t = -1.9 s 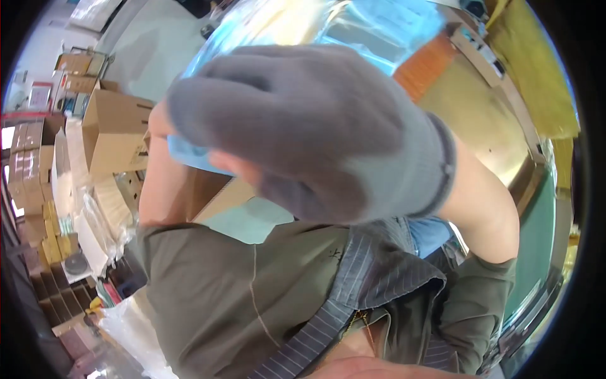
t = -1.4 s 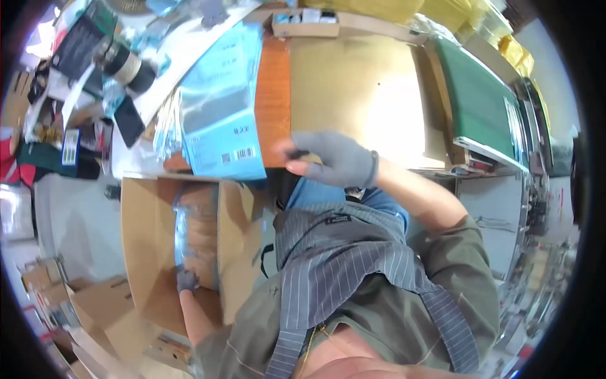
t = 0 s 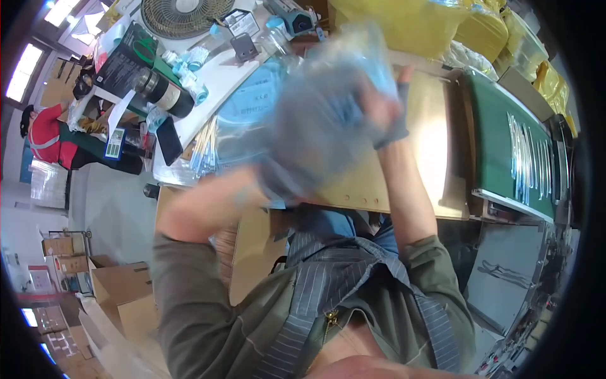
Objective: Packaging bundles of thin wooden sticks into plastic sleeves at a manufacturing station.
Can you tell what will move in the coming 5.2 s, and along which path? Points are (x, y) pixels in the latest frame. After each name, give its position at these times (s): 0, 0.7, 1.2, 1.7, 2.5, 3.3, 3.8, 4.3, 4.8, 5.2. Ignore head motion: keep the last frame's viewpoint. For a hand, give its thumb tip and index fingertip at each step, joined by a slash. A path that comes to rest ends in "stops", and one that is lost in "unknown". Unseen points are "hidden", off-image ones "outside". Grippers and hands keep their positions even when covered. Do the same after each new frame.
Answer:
blue plastic sleeve with clear window: (350, 76) (390, 147) (387, 119) (387, 119) (387, 119) (352, 130) (313, 82) (317, 48) (424, 107) (422, 104)
clear glass jar: (276, 43) (321, 94) (286, 121) (313, 161) (276, 112) (213, 65) stops
white lid with holes: (247, 12) (247, 12) (330, 97) (312, 140) (287, 92) (203, 48) stops
bundle of wrapped wooden sticks: (352, 62) (390, 135) (389, 121) (389, 121) (389, 121) (354, 127) (322, 159) (320, 136) (322, 128) (333, 130)
left hand: (365, 101)/(357, 92) (320, 108)/(315, 80) (308, 133)/(285, 111) (324, 180)/(319, 136) (286, 124)/(277, 85) (304, 97)/(311, 96) (293, 25)/(293, 33) outside (316, 120)/(299, 113) (321, 137)/(304, 126)
right hand: (399, 68)/(339, 76) (423, 124)/(435, 122) (334, 107)/(333, 87) (315, 155)/(336, 127) (310, 128)/(333, 89) (361, 166)/(371, 133) (327, 155)/(356, 126) (365, 128)/(362, 122) (419, 135)/(413, 136) (343, 131)/(369, 122)

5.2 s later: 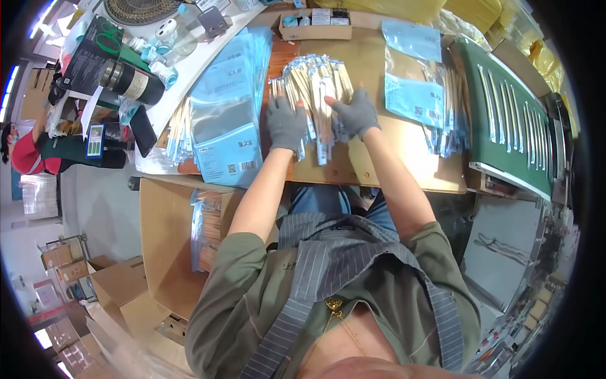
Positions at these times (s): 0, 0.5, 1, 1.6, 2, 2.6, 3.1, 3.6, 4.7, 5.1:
bundle of wrapped wooden sticks: (314, 99) (335, 84) (320, 88) (319, 58) (319, 51) stops
handful of wrapped wooden sticks: hidden hidden hidden hidden (308, 116) (309, 123) (307, 121) (298, 123) (295, 115) (288, 114)
left hand: (302, 108)/(283, 98) (307, 128)/(290, 106) (306, 94)/(296, 95) (292, 97)/(292, 94) (293, 125)/(282, 115) (290, 130)/(281, 117) (328, 134)/(322, 114) (294, 136)/(290, 121) (297, 131)/(292, 112) (296, 144)/(293, 125)
right hand: (325, 101)/(354, 89) (315, 94)/(330, 65) (327, 85)/(356, 64) (324, 80)/(326, 63) (313, 110)/(316, 104) (331, 106)/(331, 103) (342, 107)/(340, 102) (334, 101)/(336, 104) (339, 98)/(340, 98) (329, 99)/(336, 97)

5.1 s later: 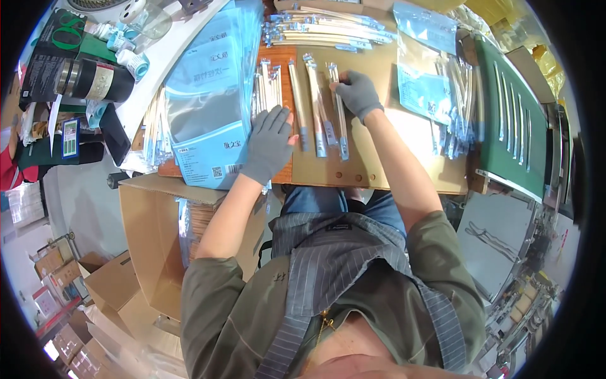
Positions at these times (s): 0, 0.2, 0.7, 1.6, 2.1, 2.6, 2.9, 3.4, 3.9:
blue plastic sleeve with clear window: (424, 62) (424, 62) (424, 62) (424, 62) (424, 62) (427, 57) (411, 3) (387, 59) (411, 71)
handful of wrapped wooden sticks: (286, 102) (286, 103) (282, 91) (277, 113) stops
bundle of wrapped wooden sticks: (458, 106) (458, 106) (458, 106) (458, 106) (458, 106) (440, 98) (436, 97) (427, 102) (492, 114)
left hand: (294, 137)/(290, 115) (291, 132)/(290, 113) (305, 133)/(297, 107) (308, 129)/(307, 106) (365, 125)/(370, 118) (396, 83)/(398, 73) outside (401, 117)/(394, 116) (471, 156)/(471, 106)
right hand: (332, 85)/(339, 82) (339, 83)/(342, 80) (332, 63)/(335, 59) (333, 15)/(337, 14) (439, 104)/(443, 98) (436, 83)/(466, 78) (441, 81)/(466, 82) (432, 89)/(452, 91) (481, 137)/(478, 108)

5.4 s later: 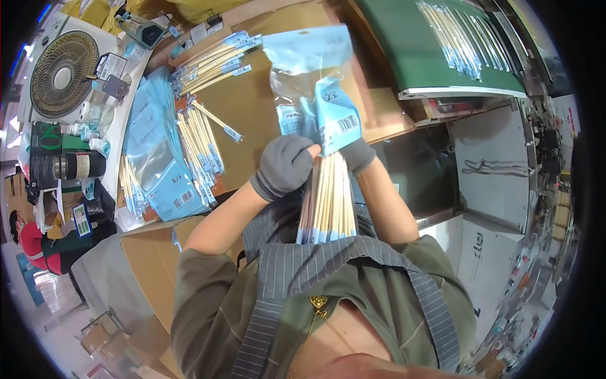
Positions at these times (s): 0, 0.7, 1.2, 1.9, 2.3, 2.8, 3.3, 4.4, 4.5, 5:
blue plastic sleeve with clear window: (311, 87) (298, 187) (152, 183) (193, 261) (186, 260) stops
bundle of wrapped wooden sticks: (328, 194) (330, 206) (125, 215) (194, 257) stops
small bunch of wrapped wooden sticks: hidden hidden hidden hidden hidden (227, 87) (220, 115) (202, 130) (200, 130) (199, 119)
left hand: (311, 155)/(316, 146) (305, 197)/(307, 192) (24, 232)/(18, 192) (193, 270)/(194, 263) (156, 242)/(157, 242) (224, 74)/(233, 81) (224, 112)/(234, 108) (212, 133)/(207, 127) (208, 130)/(200, 126) (206, 124)/(213, 124)
right hand: (319, 128)/(313, 107) (361, 189)/(370, 184) (50, 136)/(69, 121) (187, 186)/(180, 183) (232, 59)/(227, 53) (225, 84)/(223, 90) (245, 86)/(243, 96) (221, 95)/(224, 102) (222, 92)/(222, 99) (225, 72)/(222, 61)

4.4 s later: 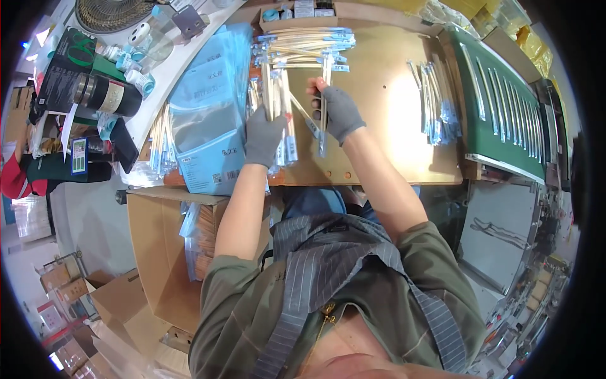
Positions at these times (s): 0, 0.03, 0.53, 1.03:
small bunch of wrapped wooden sticks: (277, 109) (277, 108) (280, 97) (260, 97)
left hand: (291, 117)/(282, 107) (288, 113)/(276, 104) (289, 106)/(292, 108) (268, 101)/(275, 103)
right hand: (316, 83)/(311, 91) (318, 80)/(310, 86) (317, 60)/(317, 47) (323, 44)/(321, 39)

